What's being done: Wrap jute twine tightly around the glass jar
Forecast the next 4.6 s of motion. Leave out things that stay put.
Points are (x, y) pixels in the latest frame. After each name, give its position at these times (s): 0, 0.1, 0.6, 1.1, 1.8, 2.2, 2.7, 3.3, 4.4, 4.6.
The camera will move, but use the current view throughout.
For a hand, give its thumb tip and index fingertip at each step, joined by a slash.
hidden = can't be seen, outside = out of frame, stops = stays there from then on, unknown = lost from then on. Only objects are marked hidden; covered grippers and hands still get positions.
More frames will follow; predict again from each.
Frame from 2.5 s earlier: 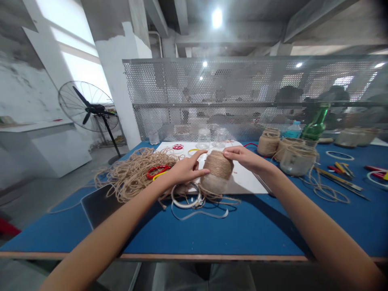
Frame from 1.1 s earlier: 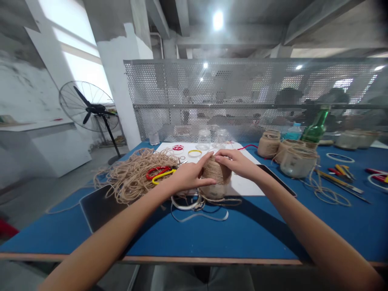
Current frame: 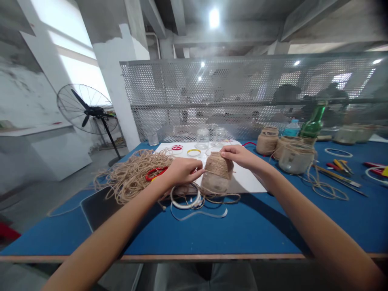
jute twine strand: (204, 170) (205, 170) (204, 172) (202, 174) (202, 178) (203, 181) (204, 178) (203, 170) (204, 181) (204, 182)
left hand: (204, 171)/(197, 173) (204, 171)/(195, 174) (204, 172)/(203, 154) (203, 175)/(206, 152) (204, 177)/(207, 154) (208, 178)/(211, 154) (208, 177)/(209, 150) (204, 170)/(204, 150) (211, 181)/(210, 155) (212, 181)/(210, 155)
right hand: (222, 155)/(221, 159) (222, 155)/(221, 159) (222, 155)/(220, 159) (221, 157)/(217, 159) (219, 150)/(215, 155) (215, 152)/(216, 161) (217, 155)/(223, 163) (223, 153)/(224, 160) (215, 159)/(219, 166) (213, 159)/(216, 166)

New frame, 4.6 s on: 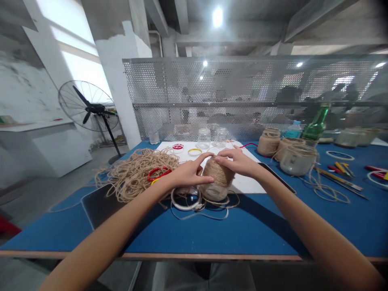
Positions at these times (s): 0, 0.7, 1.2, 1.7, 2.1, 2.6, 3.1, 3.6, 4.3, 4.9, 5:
jute twine strand: (206, 181) (206, 171) (206, 171) (205, 172) (206, 170) (204, 171) (206, 172) (205, 175) (206, 175) (209, 172) (209, 172)
left hand: (214, 181)/(212, 155) (205, 171)/(208, 156) (206, 171)/(198, 171) (204, 172)/(195, 175) (206, 170)/(199, 174) (204, 171)/(206, 158) (206, 172)/(209, 154) (206, 175)/(214, 158) (205, 174)/(213, 159) (208, 172)/(213, 154) (208, 172)/(214, 155)
right hand: (215, 158)/(218, 166) (222, 159)/(229, 166) (226, 158)/(232, 165) (225, 157)/(231, 164) (225, 157)/(234, 163) (228, 159)/(233, 164) (231, 160)/(236, 167) (231, 161)/(241, 168) (220, 154)/(236, 164) (221, 157)/(232, 166) (221, 157)/(232, 166)

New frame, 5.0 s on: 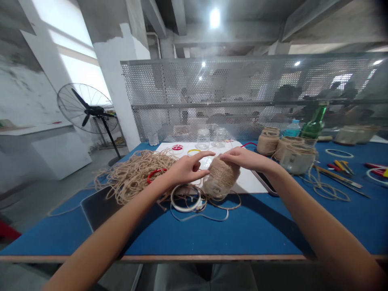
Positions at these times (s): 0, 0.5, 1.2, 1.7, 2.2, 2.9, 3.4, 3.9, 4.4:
jute twine strand: (209, 173) (208, 175) (208, 182) (209, 185) (206, 183) (207, 182) (207, 182) (208, 185) (207, 181)
left hand: (207, 173)/(213, 155) (209, 175)/(213, 159) (213, 183)/(213, 156) (216, 186)/(216, 157) (214, 182)/(212, 156) (214, 181)/(211, 156) (215, 182)/(211, 156) (219, 183)/(214, 155) (217, 181)/(214, 154)
right hand: (220, 158)/(231, 166) (221, 157)/(225, 168) (228, 163)/(232, 171) (227, 162)/(229, 172) (228, 183)/(215, 155) (232, 184)/(215, 160) (239, 182)/(215, 166) (215, 153)/(218, 164) (214, 156)/(222, 164)

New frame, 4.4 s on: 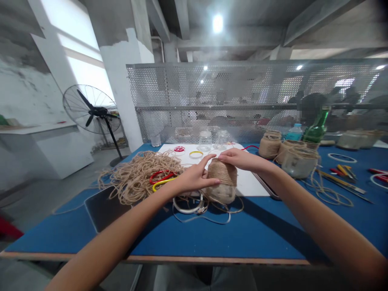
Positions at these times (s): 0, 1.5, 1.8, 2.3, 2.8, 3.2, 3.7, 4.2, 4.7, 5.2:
left hand: (220, 184)/(217, 157) (219, 185)/(218, 160) (220, 186)/(218, 158) (217, 182)/(214, 155) (216, 183)/(213, 157) (216, 183)/(213, 157) (223, 183)/(213, 156) (212, 172)/(214, 153) (211, 176)/(211, 156) (212, 176)/(210, 156)
right hand: (217, 159)/(225, 167) (218, 160)/(222, 169) (220, 160)/(227, 169) (222, 157)/(226, 165) (227, 159)/(227, 167) (224, 154)/(232, 165) (220, 158)/(219, 164) (223, 157)/(223, 164) stops

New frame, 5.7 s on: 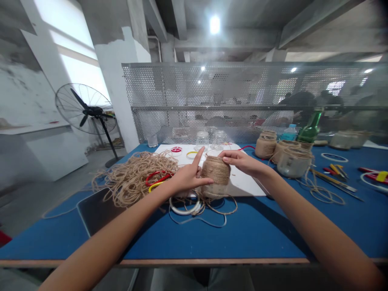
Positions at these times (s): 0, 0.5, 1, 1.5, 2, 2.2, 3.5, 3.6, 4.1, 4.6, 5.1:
red and yellow handled scissors: (161, 179) (161, 179) (161, 179) (161, 179) (161, 179) (161, 179) (169, 174) (165, 172) (149, 167) (151, 151) (185, 167)
left hand: (212, 181)/(203, 150) (212, 184)/(207, 155) (213, 184)/(208, 157) (218, 185)/(211, 156) (220, 187)/(215, 156) (218, 187)/(214, 156) (159, 178)/(155, 174) (154, 175)/(153, 170) (133, 166)/(134, 160) (137, 153)/(142, 145) (172, 170)/(171, 165)
right hand: (223, 161)/(218, 163) (223, 161)/(219, 165) (223, 161)/(217, 165) (224, 160)/(226, 167) (217, 160)/(221, 168) (218, 160)/(224, 168) (220, 156)/(223, 164) (220, 156)/(222, 164) (219, 155)/(222, 164) (219, 155)/(222, 164) (223, 147)/(220, 163)

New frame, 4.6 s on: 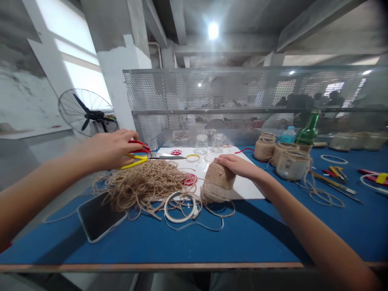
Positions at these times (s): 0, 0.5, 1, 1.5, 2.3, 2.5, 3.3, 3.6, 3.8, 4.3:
red and yellow handled scissors: (150, 156) (182, 171) (193, 174) (194, 171) (194, 170) (194, 171) (192, 172) (190, 170) stops
left hand: (137, 158)/(141, 149) (171, 174)/(169, 169) (186, 173)/(183, 168) (187, 169)/(182, 165) (183, 168)/(181, 165) (183, 168)/(181, 165) (182, 170)/(179, 168) (179, 169)/(179, 165) (179, 167)/(179, 165) (178, 164)/(178, 165)
right hand: (216, 159)/(220, 168) (220, 151)/(218, 167) (224, 148)/(218, 168) stops

